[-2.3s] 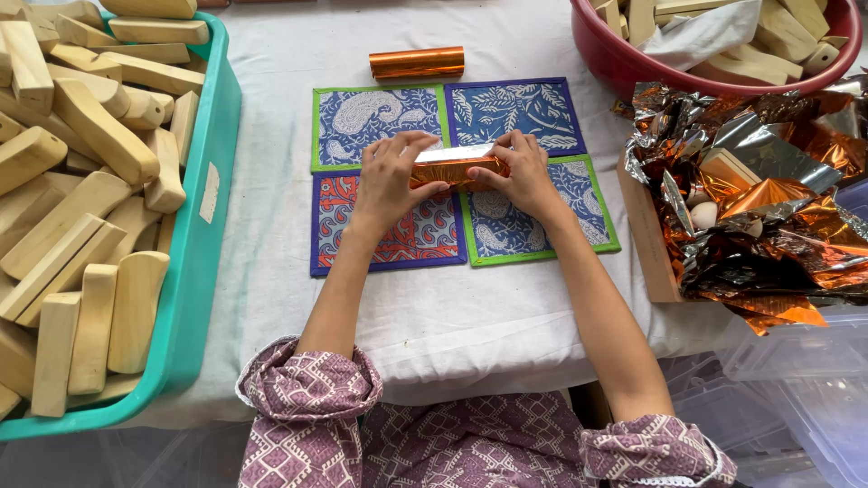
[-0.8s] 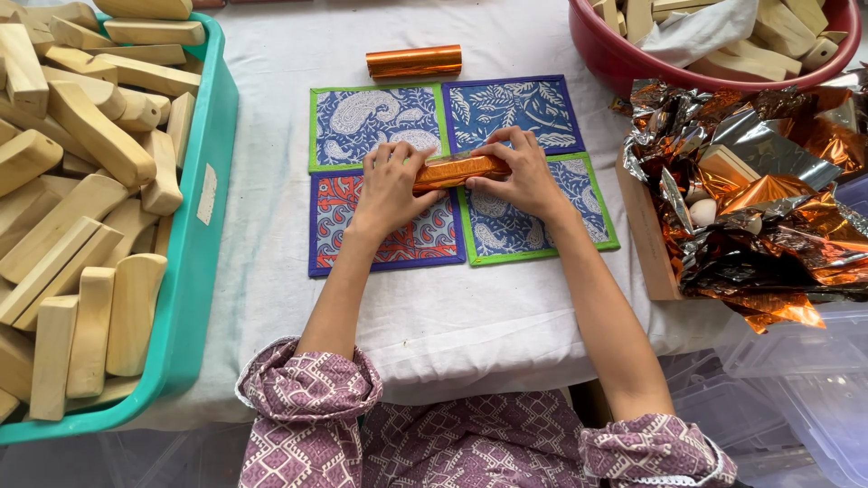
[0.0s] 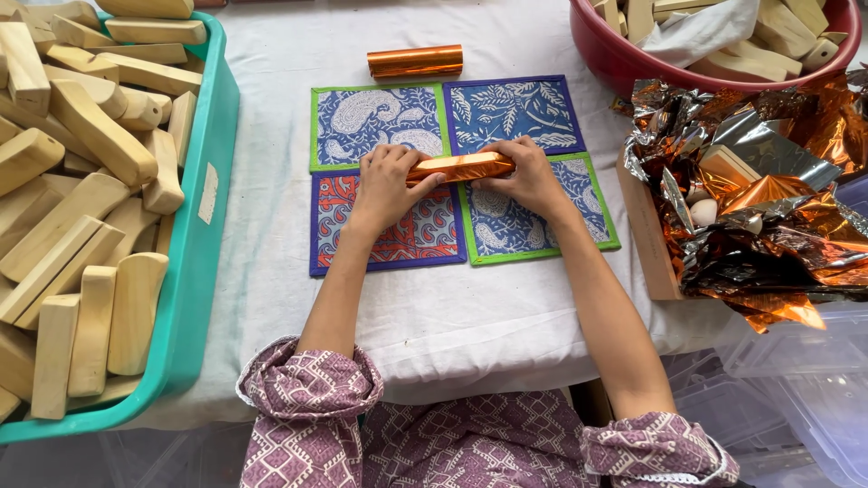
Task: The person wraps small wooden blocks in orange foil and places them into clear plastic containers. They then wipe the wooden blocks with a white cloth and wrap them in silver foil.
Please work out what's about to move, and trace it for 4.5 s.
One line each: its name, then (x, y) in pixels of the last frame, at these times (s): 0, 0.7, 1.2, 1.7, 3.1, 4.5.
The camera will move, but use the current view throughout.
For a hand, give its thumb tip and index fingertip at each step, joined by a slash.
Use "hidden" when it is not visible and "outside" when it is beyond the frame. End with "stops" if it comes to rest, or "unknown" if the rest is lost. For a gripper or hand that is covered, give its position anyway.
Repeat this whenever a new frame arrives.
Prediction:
wooden block wrapped in orange foil: (458, 168) (467, 160) (470, 167) (464, 175) (465, 171) (433, 79)
left hand: (441, 182)/(424, 163) (450, 179)/(457, 156) (453, 180)/(460, 157) (454, 193)/(454, 165) (451, 193)/(445, 162) (426, 109)/(409, 71)
right hand: (475, 189)/(479, 154) (487, 169)/(491, 165) (494, 153)/(503, 183) (482, 182)/(475, 163) (478, 190)/(479, 157) (455, 107)/(458, 62)

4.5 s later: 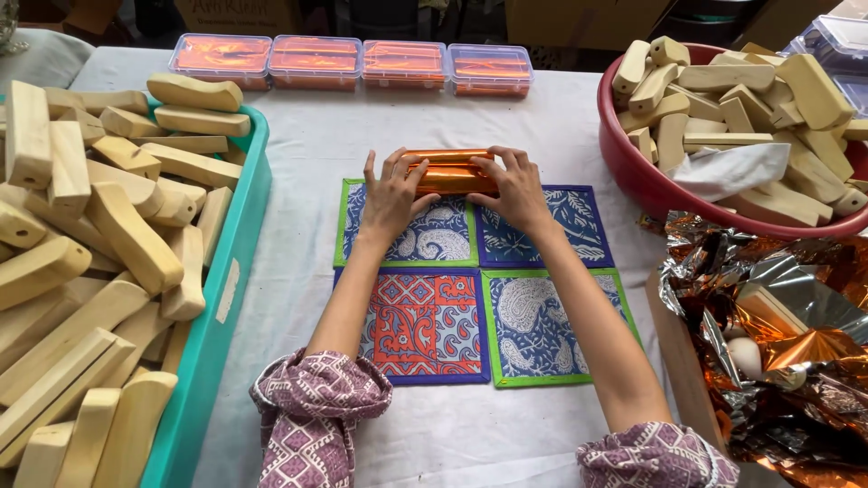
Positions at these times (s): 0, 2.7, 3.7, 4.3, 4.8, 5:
clear plastic container with hinged lid: hidden (804, 254) (476, 274) (462, 266) stops
left hand: (439, 200)/(425, 163) (472, 324)/(450, 261) (441, 299)/(449, 283) (453, 305)/(426, 257) (440, 290)/(437, 254) (440, 289)/(437, 254)
right hand: (469, 199)/(475, 158) (785, 254)/(839, 203) (517, 248)/(514, 239) (477, 289)/(509, 281) (512, 248)/(515, 258) (513, 248)/(519, 257)

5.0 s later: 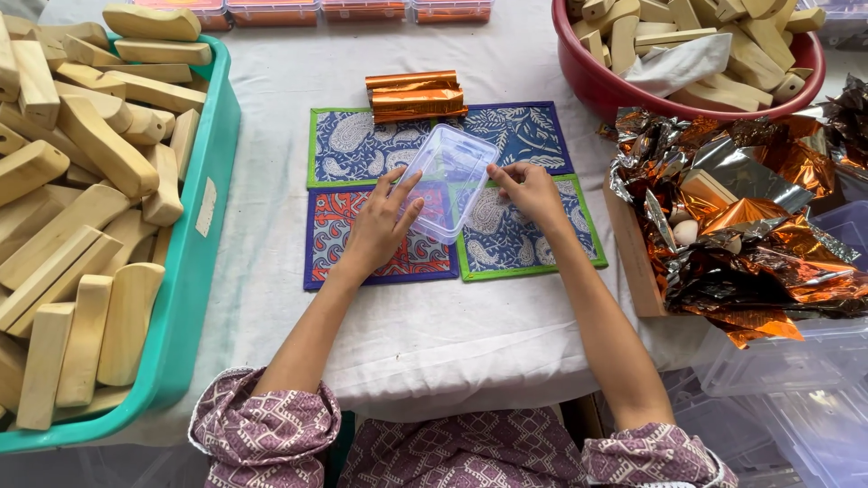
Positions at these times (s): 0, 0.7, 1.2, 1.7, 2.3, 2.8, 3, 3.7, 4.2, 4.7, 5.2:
clear plastic container with hinged lid: (446, 183) (450, 184) (443, 182) (447, 193) (431, 202) (438, 201) (444, 201) (437, 198) (451, 202) stops
white cloth: (678, 65) (678, 65) (678, 65) (678, 65) (678, 65) (678, 65) (656, 60) (445, 189) (422, 212) (457, 247) (426, 204)
left hand: (421, 202)/(417, 173) (457, 239)/(447, 193) (455, 223)/(450, 192) (440, 205)/(431, 184) (370, 176)/(348, 155) (387, 179)/(349, 146) (386, 180)/(378, 159) (416, 199)/(384, 156) (407, 197)/(403, 166) (407, 194)/(409, 174) (410, 194)/(367, 152)
right hand: (489, 169)/(497, 181) (508, 152)/(512, 162) (520, 143)/(509, 144) (498, 157)/(501, 176) (486, 175)/(480, 157) (642, 17)/outside (639, 64)/(668, 78) (486, 187)/(474, 164) (436, 202)/(438, 194) (459, 240)/(451, 238) (448, 206)/(448, 201)

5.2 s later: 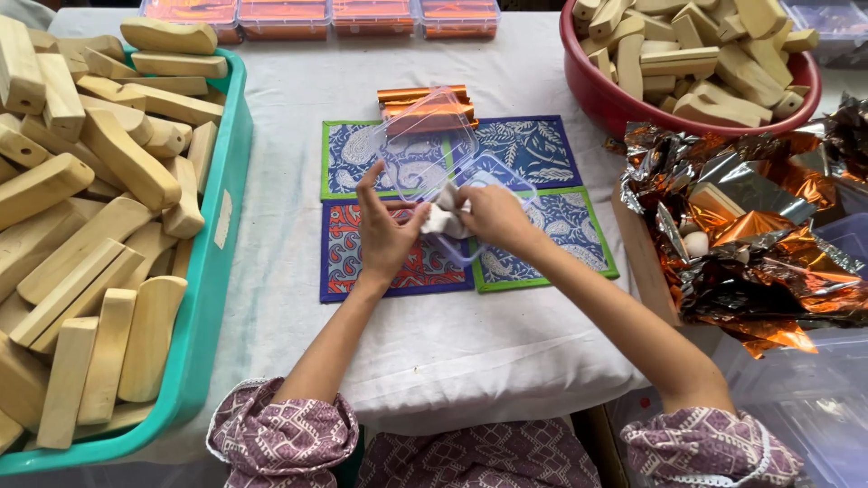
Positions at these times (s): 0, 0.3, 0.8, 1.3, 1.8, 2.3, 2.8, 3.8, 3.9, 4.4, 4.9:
clear plastic container with hinged lid: (471, 207) (469, 212) (463, 222) (466, 237) (466, 232) (468, 231) (462, 232) (461, 224) stops
white cloth: (446, 214) (416, 216) (477, 210) (425, 248) (438, 232) (481, 249) (420, 248) (663, 75) (649, 91) stops
left hand: (429, 204)/(387, 162) (407, 196)/(380, 161) (404, 197)/(373, 163) (407, 195)/(381, 173) (409, 196)/(389, 177) (407, 196)/(390, 181) (405, 195)/(387, 179) (403, 192)/(394, 177) (402, 192)/(390, 172) (403, 184)/(380, 172) (401, 180)/(383, 172)
right hand: (462, 216)/(462, 210) (432, 230)/(431, 218) (497, 203)/(476, 202) (435, 261)/(411, 257) (453, 223)/(433, 226) (485, 249)/(475, 241) (426, 246)/(410, 234) (674, 88)/(696, 45) (649, 93)/(684, 50) (535, 132)/(524, 113) (495, 169)/(491, 148)

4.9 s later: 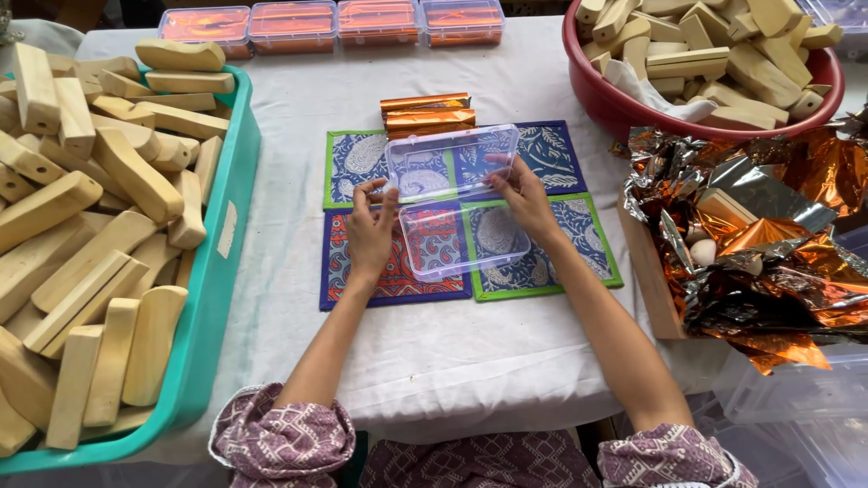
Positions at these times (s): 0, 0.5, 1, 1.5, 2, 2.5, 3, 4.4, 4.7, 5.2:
wooden block wrapped in orange foil: (430, 123) (424, 129) (422, 130) (421, 135) (369, 131) (454, 175) (459, 184) (464, 203) (465, 222) (462, 234)
clear plastic container with hinged lid: (461, 230) (471, 215) (470, 220) (473, 224) (470, 220) (461, 228) stops
left hand: (397, 192)/(381, 184) (398, 141)/(396, 136) (420, 148)/(422, 124) (421, 161)/(415, 130) (380, 145)/(371, 135) (450, 192)/(449, 173) (464, 201)/(455, 182) (452, 212)/(443, 185) (442, 215)/(436, 191) (449, 223)/(438, 198)
right hand: (492, 180)/(488, 158) (504, 168)/(503, 146) (500, 173)/(501, 152) (503, 176)/(505, 153) (505, 172)/(526, 145) (503, 174)/(474, 178) (492, 184)/(477, 186) (483, 197)/(496, 184) (480, 209)/(490, 197) (475, 222)/(484, 209)

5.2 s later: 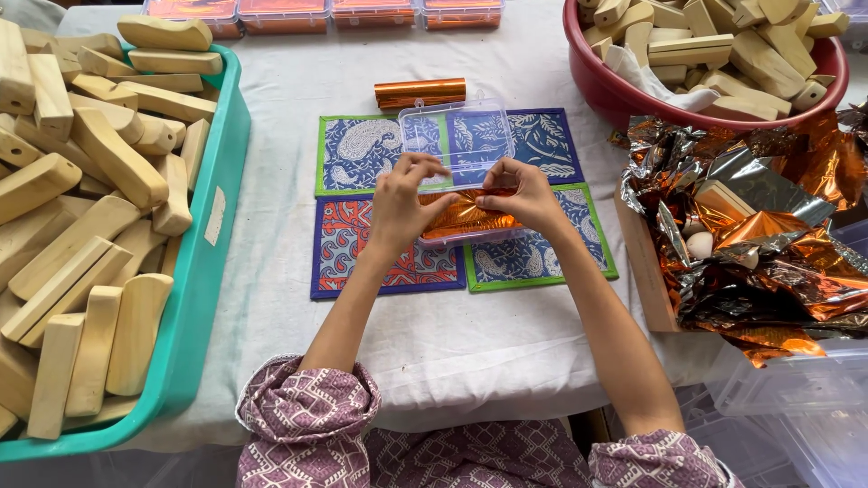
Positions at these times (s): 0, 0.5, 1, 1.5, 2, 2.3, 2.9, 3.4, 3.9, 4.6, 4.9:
left hand: (454, 201)/(443, 175) (470, 233)/(463, 209) (469, 233)/(465, 210) (471, 229)/(461, 202) (474, 238)/(454, 212) (480, 238)/(439, 212) (476, 234)/(446, 204) (477, 256)/(447, 220) (478, 254)/(449, 220) (467, 244)/(433, 209) (445, 188)/(425, 161)
right hand: (479, 201)/(488, 188) (475, 202)/(481, 182) (477, 226)/(481, 206) (486, 251)/(491, 208) (484, 248)/(494, 213) (482, 254)/(493, 214) (481, 255)/(492, 216) (485, 222)/(483, 193) (499, 185)/(498, 165) (509, 172)/(504, 162) (519, 147)/(519, 145)

